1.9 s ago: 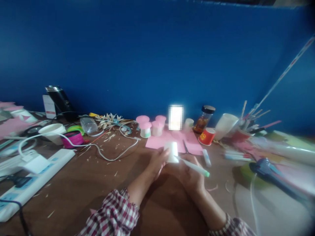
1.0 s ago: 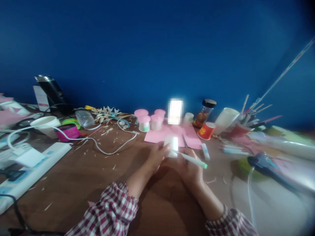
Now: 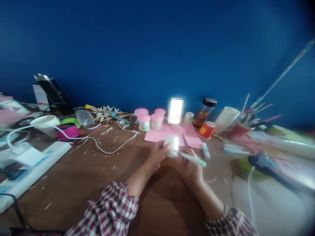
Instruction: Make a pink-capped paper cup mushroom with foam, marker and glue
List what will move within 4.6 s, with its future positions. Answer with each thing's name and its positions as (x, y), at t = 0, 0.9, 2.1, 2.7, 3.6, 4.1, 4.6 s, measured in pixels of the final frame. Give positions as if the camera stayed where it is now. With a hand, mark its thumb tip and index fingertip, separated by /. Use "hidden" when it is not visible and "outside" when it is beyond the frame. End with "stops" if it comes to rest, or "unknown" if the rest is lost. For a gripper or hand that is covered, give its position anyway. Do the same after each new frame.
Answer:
left hand: (172, 143)/(171, 143) (172, 143)/(171, 143) (165, 140)/(169, 141) (164, 137)/(168, 138) (171, 141)/(170, 140) stops
right hand: (179, 154)/(179, 152) (179, 153)/(179, 152) (185, 152)/(184, 146) (185, 154)/(184, 144) (181, 154)/(181, 154) stops

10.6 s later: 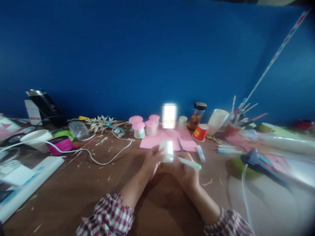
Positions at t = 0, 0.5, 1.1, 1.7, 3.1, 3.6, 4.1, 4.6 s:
left hand: (166, 148)/(165, 146) (165, 149)/(165, 145) (165, 148)/(165, 145) (165, 148)/(165, 146) (162, 148)/(163, 148) (162, 148)/(164, 148) (161, 146)/(165, 147) (160, 146)/(165, 147)

